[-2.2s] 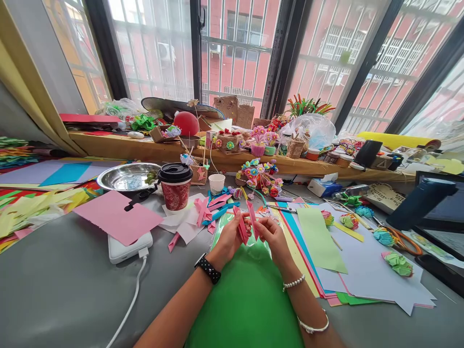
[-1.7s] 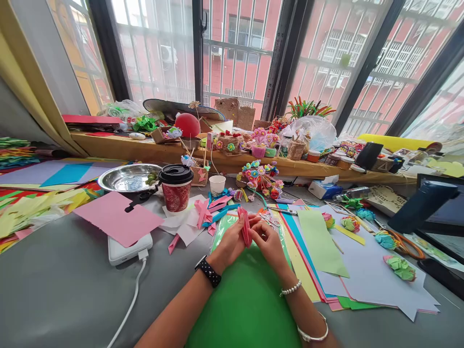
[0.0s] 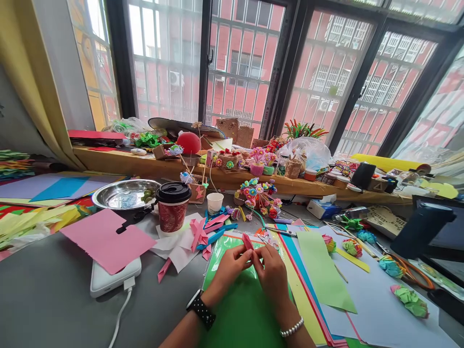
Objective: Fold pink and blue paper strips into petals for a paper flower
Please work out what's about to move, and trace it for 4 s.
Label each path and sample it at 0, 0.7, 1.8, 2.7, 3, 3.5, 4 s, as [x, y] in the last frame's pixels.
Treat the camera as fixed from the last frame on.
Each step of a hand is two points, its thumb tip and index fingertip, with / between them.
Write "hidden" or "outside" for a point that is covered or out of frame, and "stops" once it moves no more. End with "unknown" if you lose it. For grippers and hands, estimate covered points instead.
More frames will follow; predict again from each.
stack of folded paper petals: [249, 246] [242, 243] [245, 241] [248, 255] [246, 254] [244, 254] hidden
left hand: [255, 249]/[257, 252] [252, 246]/[252, 254] [253, 249]/[255, 247] [256, 255]/[251, 254] [251, 249]/[252, 250] [246, 240]/[251, 242] [223, 225]/[226, 232]
right hand: [257, 252]/[254, 260] [251, 255]/[247, 255] [254, 251]/[252, 252] [250, 257]/[250, 260] [250, 258]/[245, 254] [247, 261]/[243, 269] [244, 259]/[238, 267]

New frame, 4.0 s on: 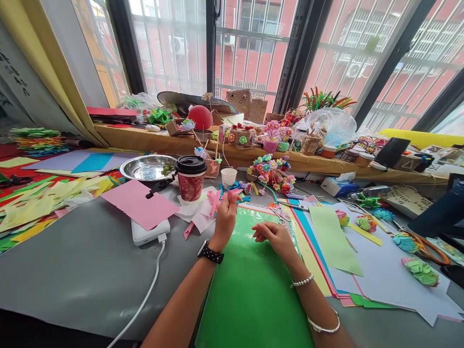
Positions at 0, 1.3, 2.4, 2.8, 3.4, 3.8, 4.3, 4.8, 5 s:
stack of folded paper petals: hidden [268, 212] [265, 219] [262, 220] [264, 223] [264, 219] stops
folded pink paper petal: hidden [252, 214] [236, 200] [251, 217] [253, 218] [253, 215] [244, 210] [235, 205] [246, 211]
folded blue paper petal: hidden hidden hidden [235, 208] [235, 208] [235, 208] [235, 208] [254, 202] [268, 213]
left hand: [237, 195]/[240, 202] [264, 218]/[257, 225] [237, 204]/[233, 207] [260, 223]/[249, 229] [265, 220]/[252, 231] [262, 219]/[259, 223] [231, 211]/[227, 209] [248, 210]/[246, 210] [265, 217]/[264, 219]
right hand: [258, 225]/[252, 231] [265, 219]/[261, 223] [268, 219]/[265, 222] [266, 220]/[265, 220] [267, 219]/[270, 214] [268, 220]/[265, 218] stops

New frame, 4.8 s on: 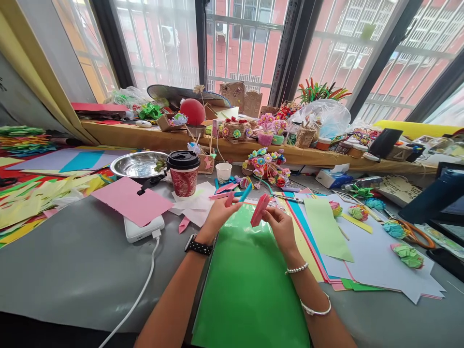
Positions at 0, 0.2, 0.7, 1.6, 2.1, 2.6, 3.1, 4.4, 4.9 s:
folded pink paper petal: [230, 199] [240, 205] [240, 205] [246, 211] [246, 209] [248, 210] [250, 213] hidden hidden
folded blue paper petal: [245, 194] [257, 205] [257, 203] hidden hidden hidden hidden hidden hidden
left hand: [242, 204]/[241, 204] [258, 210]/[258, 212] [260, 211]/[257, 215] [262, 221]/[263, 224] [259, 214]/[255, 217] [259, 213]/[256, 221] [258, 216]/[255, 224] [227, 197]/[226, 192] [235, 195]/[234, 195]

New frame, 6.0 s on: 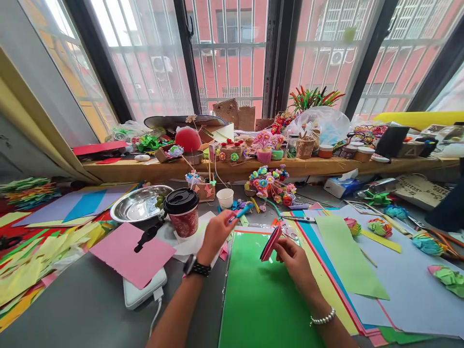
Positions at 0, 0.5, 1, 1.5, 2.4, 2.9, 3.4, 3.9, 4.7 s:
stack of folded paper petals: [270, 244] [270, 247] [275, 246] [266, 247] [256, 241] [260, 236] stops
folded pink paper petal: hidden [236, 227] [253, 239] [253, 240] [245, 236] [250, 239] [252, 242] [253, 242] [254, 247]
folded blue paper petal: [241, 212] [247, 227] [261, 245] [260, 248] hidden hidden hidden hidden hidden
left hand: [236, 219]/[234, 218] [252, 231]/[244, 236] [261, 243]/[262, 254] [262, 246]/[250, 257] [256, 235]/[255, 241] [262, 239]/[255, 248] [260, 240]/[260, 249] [261, 243]/[260, 245] [255, 243]/[262, 237]
right hand: [274, 244]/[272, 246] [274, 245]/[272, 250] [276, 246]/[274, 250] [268, 244]/[259, 242] [259, 239]/[257, 240] [262, 238]/[260, 239] [264, 238]/[260, 236] [264, 239]/[259, 238] [263, 240]/[261, 244]

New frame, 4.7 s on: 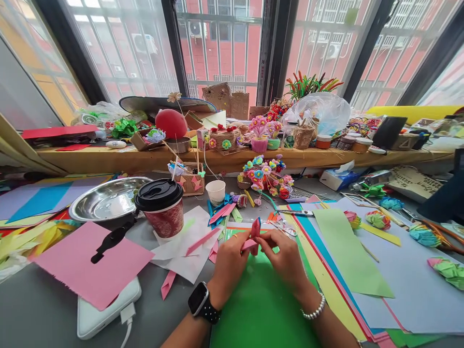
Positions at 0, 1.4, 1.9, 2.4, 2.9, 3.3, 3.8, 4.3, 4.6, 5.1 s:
stack of folded paper petals: [255, 234] [264, 256] [267, 244] [271, 234] [273, 233] [271, 234] [263, 243] [256, 246] [259, 250] [255, 244]
folded pink paper petal: [249, 246] [245, 245] [243, 245] [242, 243] [238, 240] [248, 239] [250, 241] hidden hidden hidden
left hand: [250, 241]/[258, 234] [268, 253]/[267, 265] [266, 252]/[263, 267] [246, 224]/[257, 228] [244, 225]/[248, 228] [254, 236]/[256, 231] [254, 235]/[256, 235] [260, 244]/[261, 239] [261, 244]/[268, 236] [258, 240]/[262, 234]
right hand: [259, 239]/[257, 243] [264, 235]/[265, 245] [269, 229]/[267, 235] [269, 229]/[265, 236] [271, 227]/[267, 236] [269, 228]/[266, 238] [258, 240]/[256, 239] [256, 247]/[261, 250] [258, 245]/[263, 250] [257, 243]/[260, 246]

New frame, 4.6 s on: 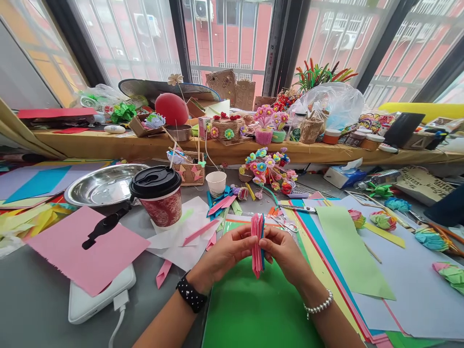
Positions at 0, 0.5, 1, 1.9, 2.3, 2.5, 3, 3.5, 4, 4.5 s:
left hand: [260, 239]/[268, 231] [257, 234]/[262, 229] [257, 236]/[263, 232] [263, 241]/[268, 232] [263, 241]/[265, 225] [262, 238]/[271, 244] [267, 250]/[263, 265] [266, 246]/[271, 266] [263, 243]/[270, 261] [262, 238]/[270, 243]
right hand: [257, 240]/[262, 245] [255, 237]/[258, 240] [254, 239]/[255, 242] [256, 241]/[254, 242] [256, 242]/[254, 243] [257, 239]/[257, 245] [257, 237]/[258, 247] [259, 236]/[259, 243] [259, 236]/[259, 244] [264, 228]/[257, 227]

